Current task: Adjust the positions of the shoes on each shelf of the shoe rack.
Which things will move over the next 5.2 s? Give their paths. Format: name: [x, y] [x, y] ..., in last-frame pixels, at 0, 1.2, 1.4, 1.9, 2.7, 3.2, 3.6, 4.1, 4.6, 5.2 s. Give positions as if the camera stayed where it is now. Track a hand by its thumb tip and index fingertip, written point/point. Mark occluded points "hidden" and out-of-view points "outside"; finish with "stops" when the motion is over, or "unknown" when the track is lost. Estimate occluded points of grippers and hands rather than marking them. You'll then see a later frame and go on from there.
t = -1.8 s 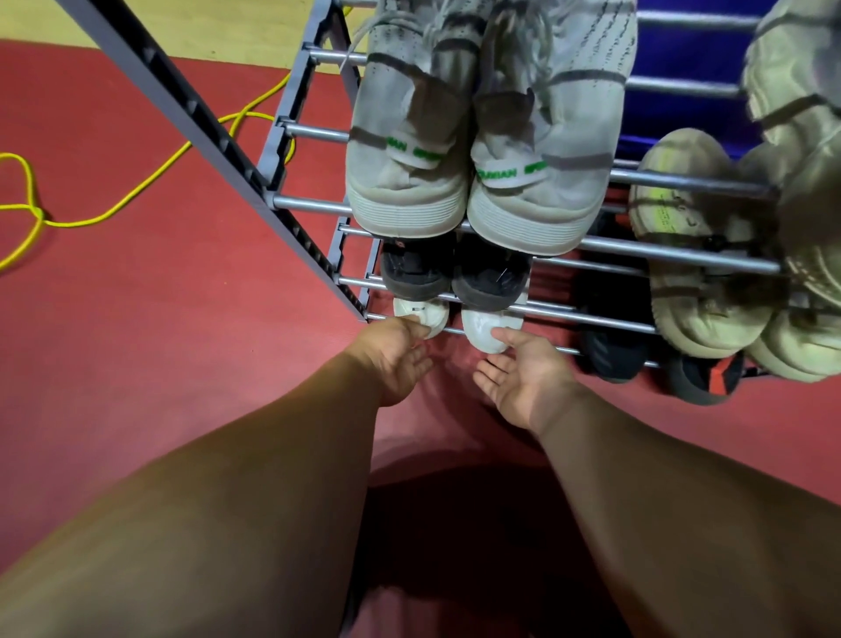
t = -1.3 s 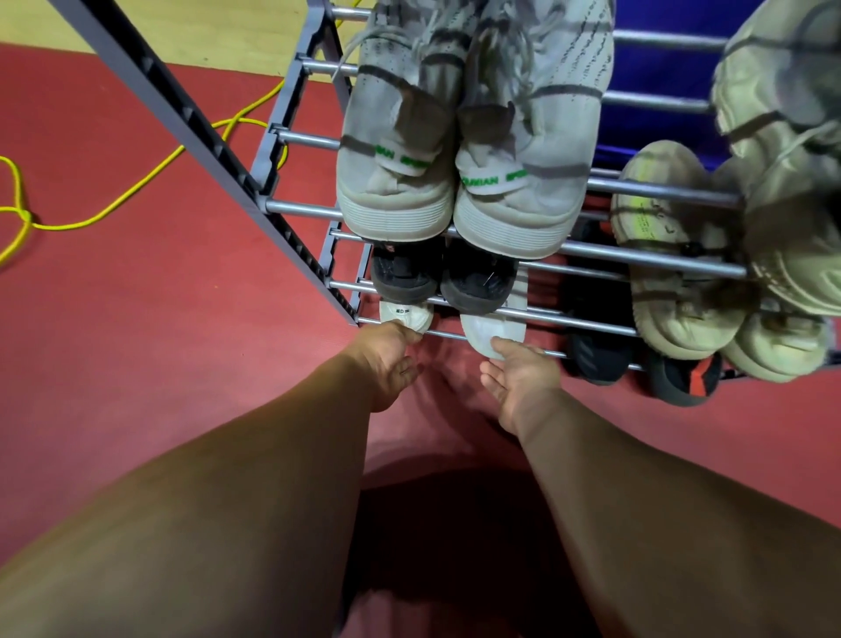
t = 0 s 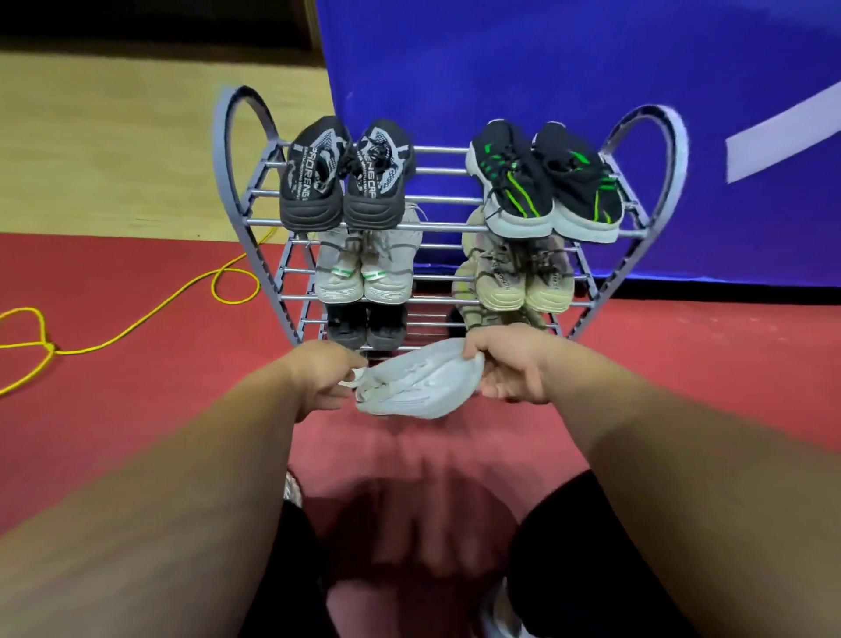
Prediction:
white sneaker: [420, 380] [430, 331] [429, 347] [389, 409] [399, 351] [392, 356] [389, 358] [384, 356] [379, 354] [379, 350]
left hand: [366, 360]/[362, 366] [364, 338]/[363, 343] [376, 367]/[375, 374] [346, 447]/[350, 463] [352, 395]/[355, 391] [348, 376]/[341, 364] [343, 378]/[344, 365] [343, 381]/[341, 365] [344, 382]/[340, 367] [343, 381]/[349, 383]
right hand: [464, 359]/[462, 363] [494, 279]/[479, 290] [496, 273]/[482, 297] [419, 386]/[427, 387] [405, 385]/[403, 376] [401, 371]/[406, 370] [405, 385]/[404, 371] [395, 380]/[402, 368] [396, 385]/[392, 369] [391, 378]/[397, 367]

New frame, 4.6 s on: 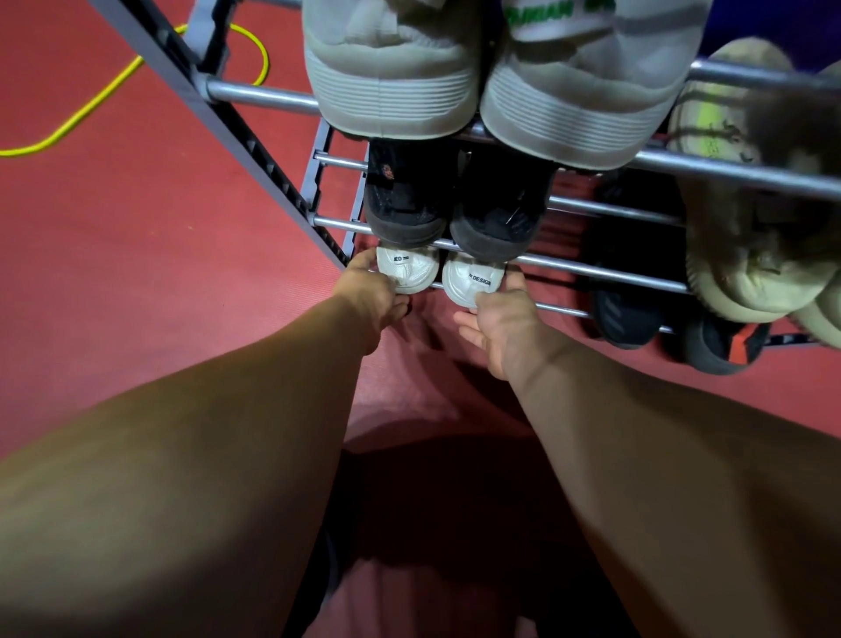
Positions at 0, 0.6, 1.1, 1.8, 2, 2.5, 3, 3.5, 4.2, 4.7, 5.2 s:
white sneaker: [473, 279] [470, 279] [489, 246] stops
black shoe with orange heel stripe: [631, 270] [631, 270] [631, 270] [606, 294] [603, 315] [664, 508] outside outside [687, 402] [625, 350] [613, 326]
left hand: [393, 284]/[389, 253] [391, 284]/[402, 290] [574, 341]/[588, 355] [618, 346]/[623, 346] [605, 380]/[603, 375] [689, 630]/outside unknown
right hand: [484, 305]/[482, 271] [478, 295]/[491, 271] [655, 364]/[639, 366] [725, 380]/[703, 384] [736, 403]/[729, 413] outside unknown

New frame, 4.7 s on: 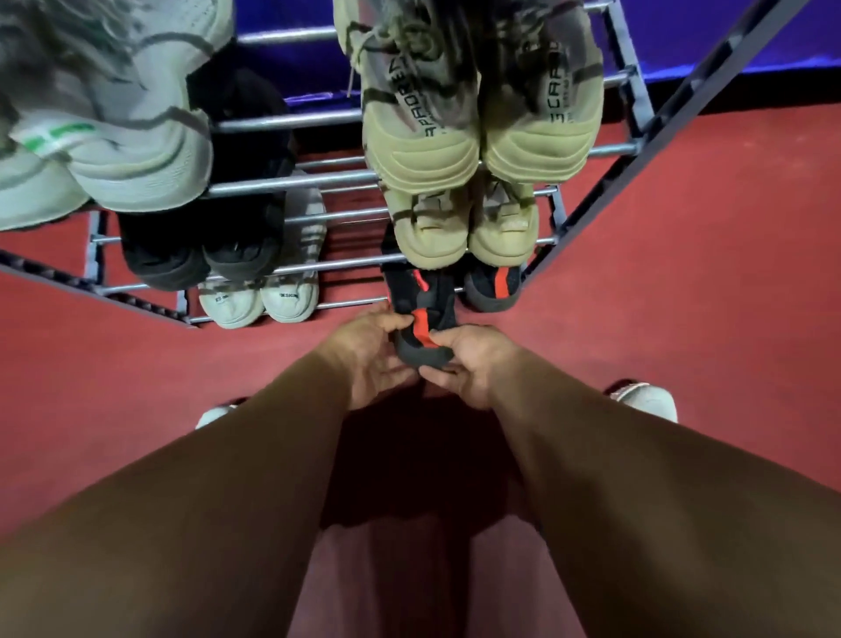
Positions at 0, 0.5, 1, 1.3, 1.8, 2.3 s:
black shoe with orange heel stripe: [423, 316] [416, 299] [430, 291] [432, 286] [421, 288] [417, 288]
left hand: [417, 324]/[413, 313] [411, 328]/[421, 328] [429, 315]/[424, 291] [428, 303]/[423, 277] [413, 302]/[396, 271] [409, 304]/[398, 271]
right hand: [424, 338]/[420, 337] [433, 341]/[428, 329] [476, 317]/[465, 320] [484, 314]/[477, 323] [494, 293]/[488, 297] [479, 294]/[492, 270]

